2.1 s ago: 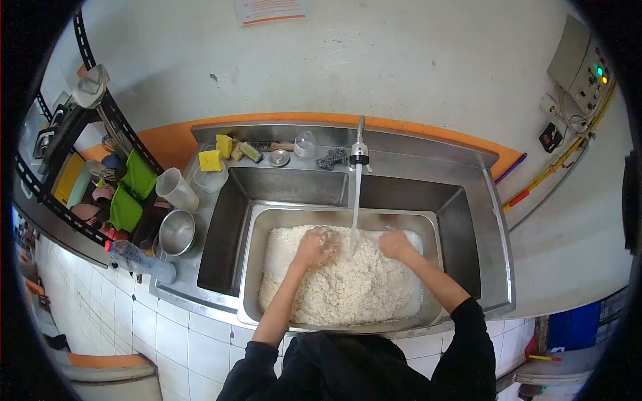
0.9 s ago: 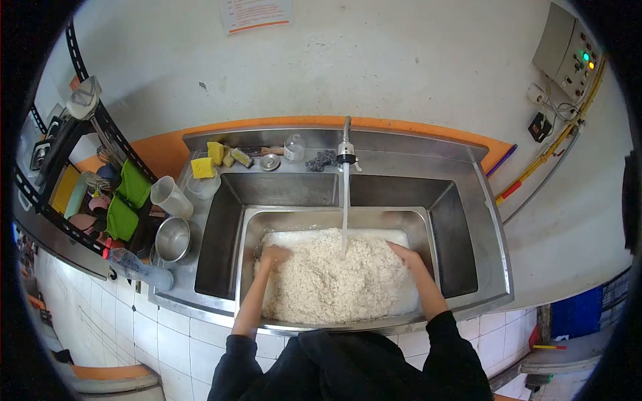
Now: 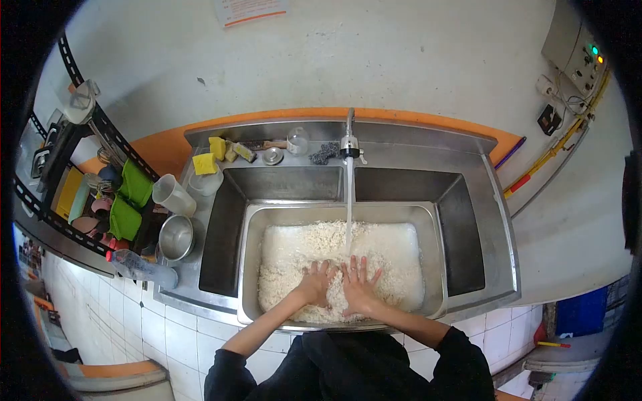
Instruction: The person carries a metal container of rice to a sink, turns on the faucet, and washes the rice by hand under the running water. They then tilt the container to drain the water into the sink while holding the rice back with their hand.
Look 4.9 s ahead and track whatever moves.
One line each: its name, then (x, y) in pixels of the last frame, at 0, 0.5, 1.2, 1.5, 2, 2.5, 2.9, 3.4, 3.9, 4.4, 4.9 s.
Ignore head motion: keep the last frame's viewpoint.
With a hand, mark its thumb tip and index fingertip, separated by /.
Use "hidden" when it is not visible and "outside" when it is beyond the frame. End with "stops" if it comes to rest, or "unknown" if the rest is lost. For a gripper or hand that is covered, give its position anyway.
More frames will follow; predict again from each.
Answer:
left hand: (326, 307)/(334, 267) (328, 277)/(333, 242) (327, 259)/(325, 243) (333, 273)/(328, 241) (320, 258)/(318, 246) (314, 284)/(319, 247) (313, 265)/(311, 248) (330, 266)/(322, 243) (322, 261)/(323, 248) (319, 257)/(317, 234) (310, 251)/(310, 239)
right hand: (345, 311)/(347, 264) (346, 271)/(349, 250) (349, 255)/(351, 239) (338, 253)/(330, 235) (345, 255)/(344, 247) (357, 288)/(340, 261) (340, 250)/(341, 247) (330, 265)/(333, 242) (341, 243)/(345, 241) (326, 264)/(326, 236) (352, 251)/(349, 243)

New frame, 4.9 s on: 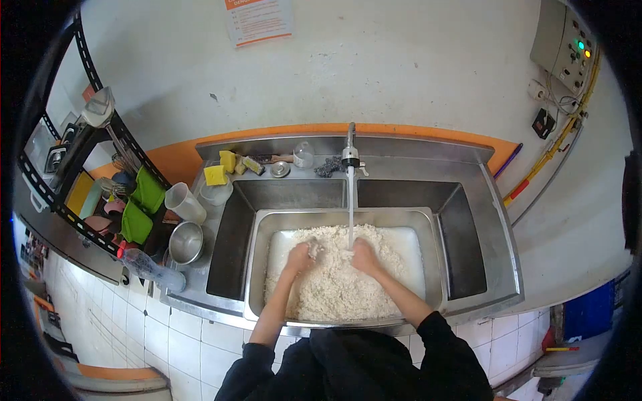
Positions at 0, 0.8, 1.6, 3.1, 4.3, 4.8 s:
left hand: (315, 256)/(315, 245) (331, 250)/(326, 252) (323, 246)/(340, 243) (299, 251)/(300, 239) (332, 257)/(335, 257) (327, 249)/(329, 238)
right hand: (355, 256)/(352, 249) (349, 254)/(345, 260) (328, 257)/(338, 238) (388, 255)/(388, 250) (348, 296)/(351, 275) (332, 236)/(332, 236)

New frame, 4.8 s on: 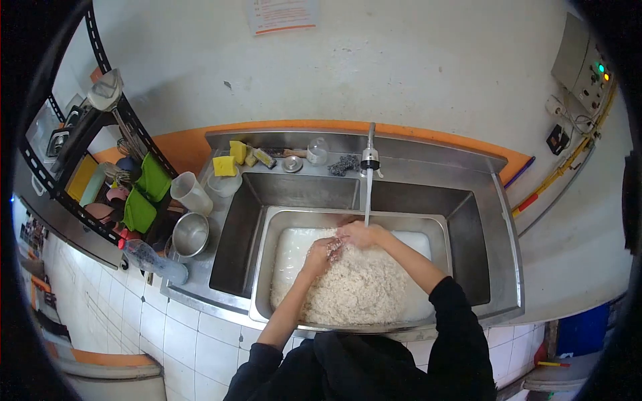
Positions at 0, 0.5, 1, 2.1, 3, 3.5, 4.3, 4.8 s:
left hand: (339, 251)/(341, 240) (341, 246)/(345, 237) (307, 251)/(300, 248) (352, 245)/(366, 249) (349, 250)/(362, 241) (354, 265)/(361, 255) (311, 261)/(306, 244) (320, 265)/(309, 254)
right hand: (345, 238)/(344, 238) (396, 241)/(397, 243) (409, 257)/(413, 258) (374, 246)/(366, 244) (347, 248)/(356, 240) (372, 254)/(368, 241) (310, 303)/(317, 270) (357, 273)/(355, 248)

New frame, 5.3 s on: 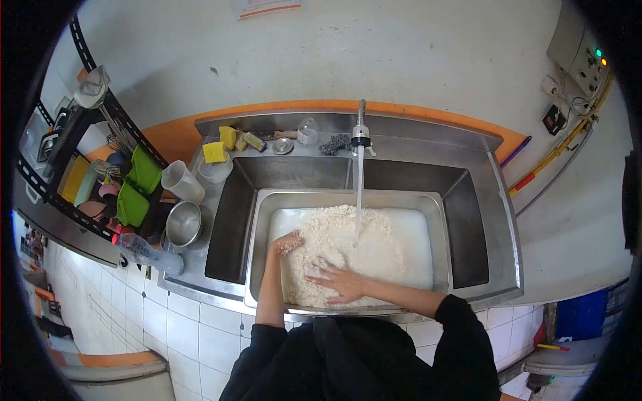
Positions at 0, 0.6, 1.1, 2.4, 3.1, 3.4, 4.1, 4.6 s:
right hand: (326, 302)/(309, 276) (359, 258)/(355, 232) (337, 298)/(322, 281) (319, 286)/(306, 267) (332, 270)/(333, 251) (336, 274)/(336, 253) (352, 279)/(342, 261) (342, 256)/(341, 242)

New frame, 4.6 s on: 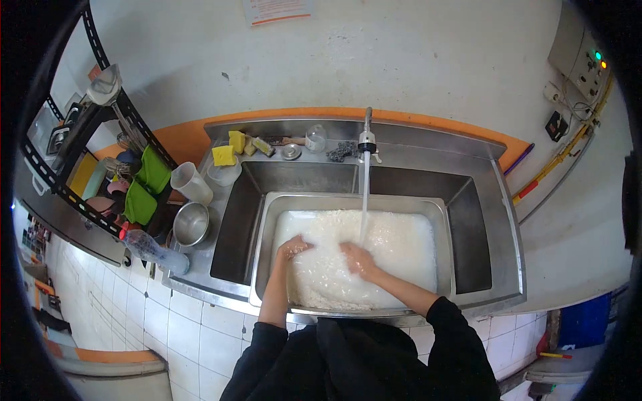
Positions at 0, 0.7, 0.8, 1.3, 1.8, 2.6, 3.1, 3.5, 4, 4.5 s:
white rice: (346, 262) (343, 259) (344, 256) (352, 256) (354, 258) (360, 262) (352, 263) (352, 261) (355, 263) (357, 264)
left hand: (315, 249)/(304, 242) (323, 245)/(321, 241) (329, 245)/(328, 239) (356, 242)/(363, 226) (354, 234)/(353, 219) (308, 237)/(298, 235) (339, 237)/(349, 245) (342, 225)/(343, 229) (329, 229)/(330, 220) (304, 238)/(294, 239)
right hand: (347, 260)/(346, 246) (355, 247)/(353, 244) (357, 239)/(356, 235) (366, 226)/(364, 220) (376, 223)/(375, 218) (399, 238)/(405, 240) (356, 242)/(349, 246) (352, 236)/(352, 221) (390, 228)/(391, 225) (400, 247)/(405, 245)

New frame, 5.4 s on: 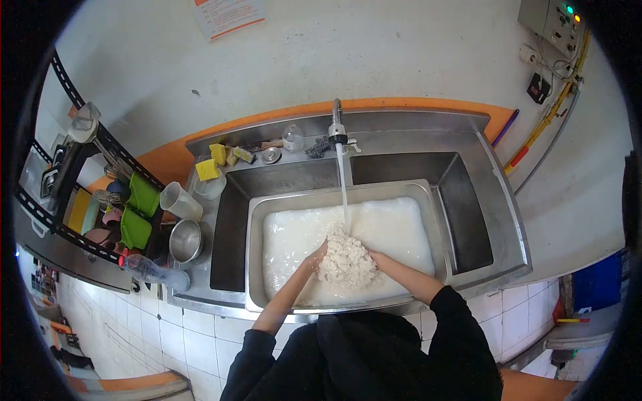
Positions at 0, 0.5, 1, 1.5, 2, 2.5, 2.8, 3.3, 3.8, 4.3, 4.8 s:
white rice: (346, 261) (334, 240) (335, 243) (339, 237) (345, 250) (363, 260) (353, 265) (336, 242) (328, 245) (343, 247) (350, 252)
left hand: (338, 235)/(351, 243) (321, 226)/(340, 221) (321, 228)/(339, 220) (341, 243)/(343, 236) (318, 241)/(310, 238) (328, 249)/(326, 251) (336, 238)/(337, 241) (325, 223)/(340, 221) (321, 222)/(330, 218) (334, 241)/(331, 226) (300, 241)/(290, 239)
right hand: (351, 239)/(345, 243) (337, 235)/(340, 224) (322, 237)/(328, 220) (347, 222)/(348, 216) (374, 223)/(384, 218) (369, 244)/(372, 251) (353, 246)/(348, 253) (321, 244)/(334, 224) (330, 227)/(331, 216) (360, 225)/(362, 216) (380, 236)/(388, 233)

